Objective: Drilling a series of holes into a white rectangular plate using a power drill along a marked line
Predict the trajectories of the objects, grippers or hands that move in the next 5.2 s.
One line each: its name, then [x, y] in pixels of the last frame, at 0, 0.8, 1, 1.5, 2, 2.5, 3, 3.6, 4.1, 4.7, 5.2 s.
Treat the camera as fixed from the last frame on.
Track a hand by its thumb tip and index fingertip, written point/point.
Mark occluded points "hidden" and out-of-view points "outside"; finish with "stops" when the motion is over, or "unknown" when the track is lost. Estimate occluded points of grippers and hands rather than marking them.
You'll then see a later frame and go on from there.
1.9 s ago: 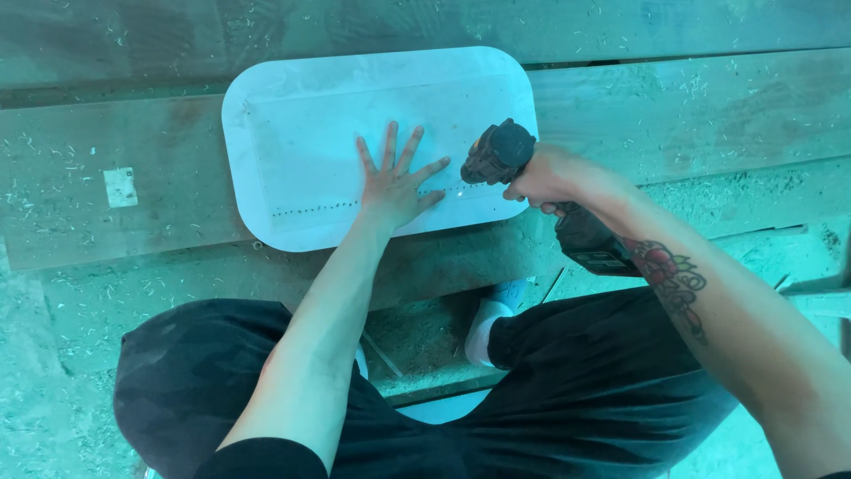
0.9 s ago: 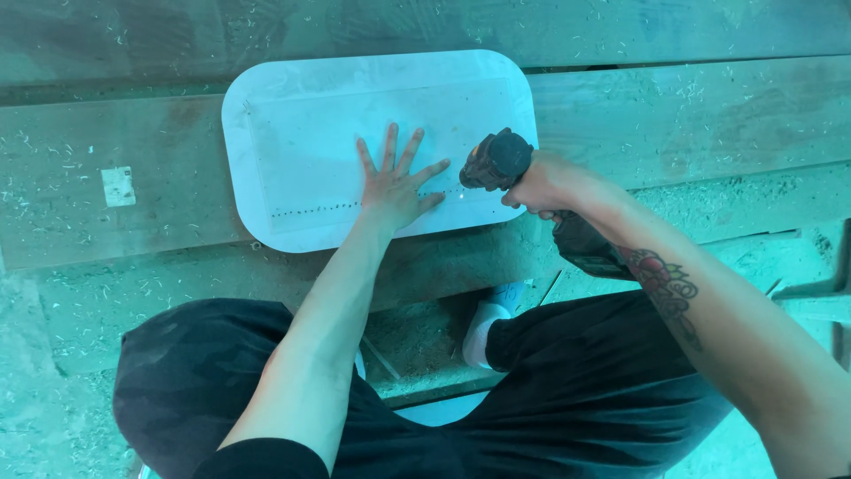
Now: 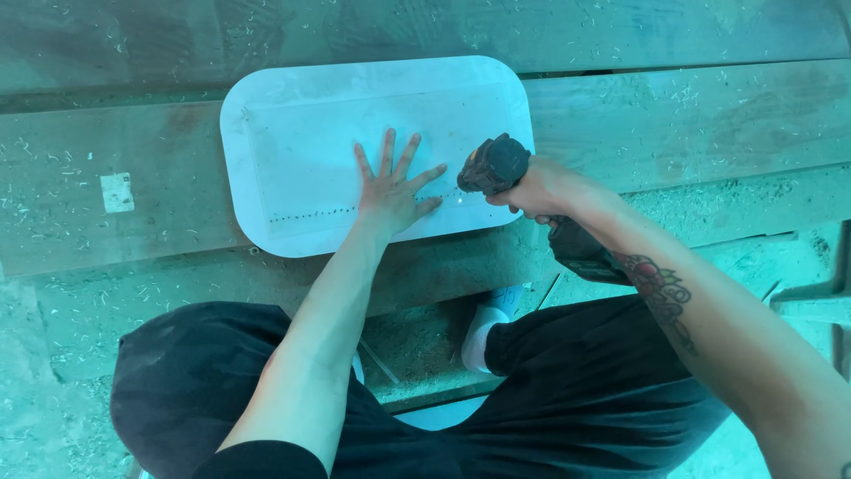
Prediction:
black cordless power drill: [531, 198] [542, 192] [575, 175] [531, 194] [523, 207] [518, 199] [517, 193] stops
left hand: [440, 199]/[442, 167] [434, 198]/[437, 166] [439, 215]/[453, 197] [423, 195]/[429, 170] stops
right hand: [480, 186]/[507, 206] [498, 189]/[511, 200] [530, 166]/[538, 170] [495, 185]/[505, 190] [489, 202]/[505, 216] [484, 200]/[499, 207] stops

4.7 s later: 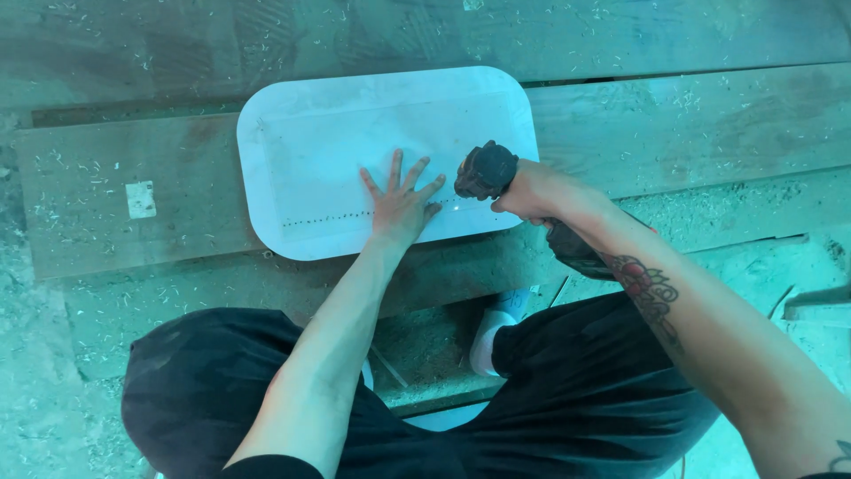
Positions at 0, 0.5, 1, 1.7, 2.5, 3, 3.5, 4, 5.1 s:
black cordless power drill: [525, 201] [527, 198] [527, 200] [531, 200] [520, 205] [615, 148] [605, 150] [531, 190] [524, 206]
left hand: [438, 206]/[443, 180] [437, 206]/[443, 179] [438, 207]/[443, 181] [437, 207]/[443, 181] [430, 205]/[436, 179] [424, 205]/[435, 177] [456, 212]/[451, 190] [413, 208]/[415, 181] [416, 207]/[415, 180]
right hand: [489, 206]/[513, 220] [492, 204]/[513, 217] [477, 200]/[508, 209] [486, 196]/[510, 209] [478, 199]/[500, 209] [572, 121]/[577, 134] [556, 128]/[564, 142] [492, 189]/[508, 193] [491, 205]/[505, 210]

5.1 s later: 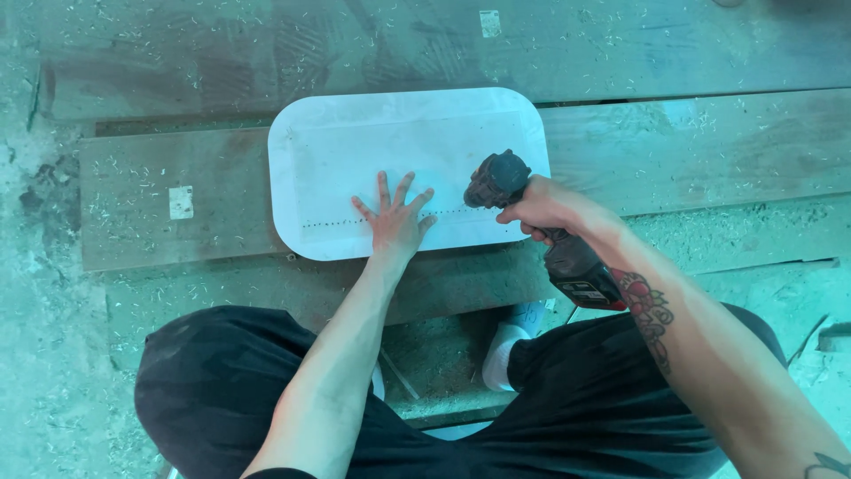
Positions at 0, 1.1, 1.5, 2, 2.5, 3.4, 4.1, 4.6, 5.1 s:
black cordless power drill: [536, 220] [528, 210] [527, 209] [528, 209] [526, 213] [527, 210] [568, 193] [536, 218] [533, 219]
left hand: [432, 220]/[432, 195] [433, 221]/[433, 196] [434, 221]/[435, 196] [433, 221]/[434, 195] [432, 222]/[432, 197] [431, 221]/[433, 196] [486, 254]/[483, 242] [412, 214]/[416, 188] [414, 216]/[419, 191]
right hand: [504, 218]/[517, 223] [500, 209]/[514, 217] [497, 209]/[513, 216] [496, 212]/[516, 218] [481, 210]/[508, 218] [494, 214]/[512, 220] [529, 184]/[533, 186] [499, 210]/[513, 218] [494, 211]/[508, 220]

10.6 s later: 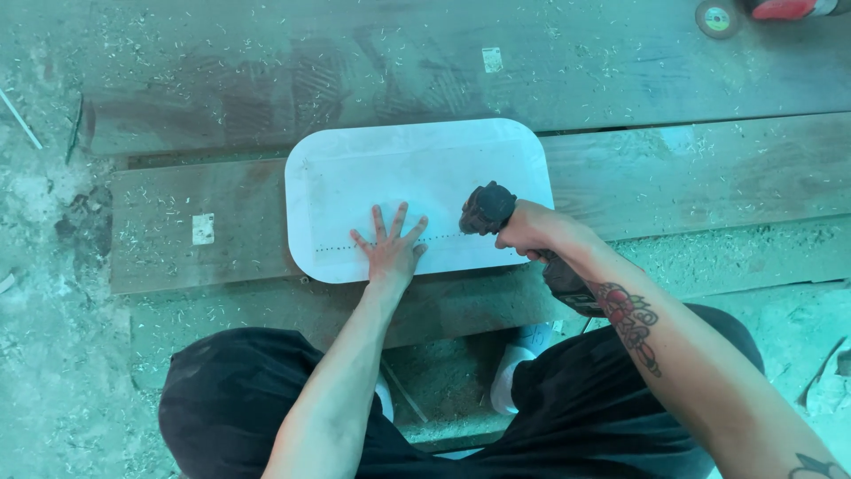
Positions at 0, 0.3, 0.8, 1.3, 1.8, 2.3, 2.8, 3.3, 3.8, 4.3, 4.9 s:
black cordless power drill: [525, 241] [525, 242] [527, 240] [528, 240] [526, 238] [525, 240] [522, 242] [525, 239] [526, 238] [528, 236] [561, 209]
left hand: [422, 249]/[426, 222] [422, 248]/[427, 222] [423, 249]/[426, 223] [423, 249]/[427, 223] [422, 249]/[425, 223] [422, 249]/[425, 223] [420, 247]/[425, 223] [421, 240]/[425, 216] [422, 239]/[427, 215] [422, 239]/[428, 215] [512, 291]/[499, 298]
right hand: [498, 242]/[512, 248] [487, 239]/[509, 247] [482, 230]/[504, 245] [485, 234]/[509, 246] [488, 234]/[511, 240] [496, 239]/[508, 246] [493, 239]/[508, 248] [497, 236]/[508, 240] [493, 234]/[513, 242] [498, 232]/[511, 239] [524, 192]/[534, 201]

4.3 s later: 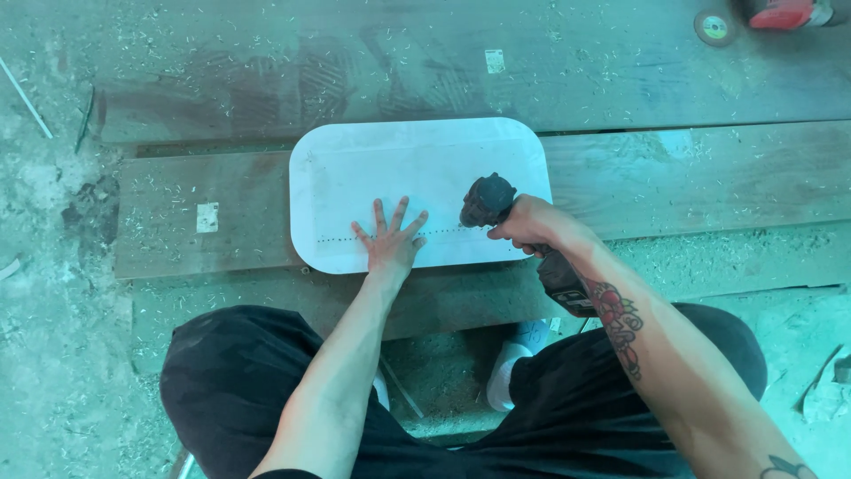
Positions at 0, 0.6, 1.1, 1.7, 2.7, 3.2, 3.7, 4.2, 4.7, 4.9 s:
black cordless power drill: [525, 237] [558, 210] [521, 237] [522, 240] [519, 230] stops
left hand: [422, 240]/[427, 216] [509, 290]/[496, 298] [424, 238]/[428, 212] stops
right hand: [495, 232]/[509, 239] [521, 192]/[531, 201] [491, 235]/[503, 239] [491, 240]/[503, 244] [490, 229]/[503, 235] [488, 229]/[503, 235] [490, 231]/[505, 236] [488, 231]/[504, 238] [488, 234]/[505, 240] [477, 233]/[503, 241]

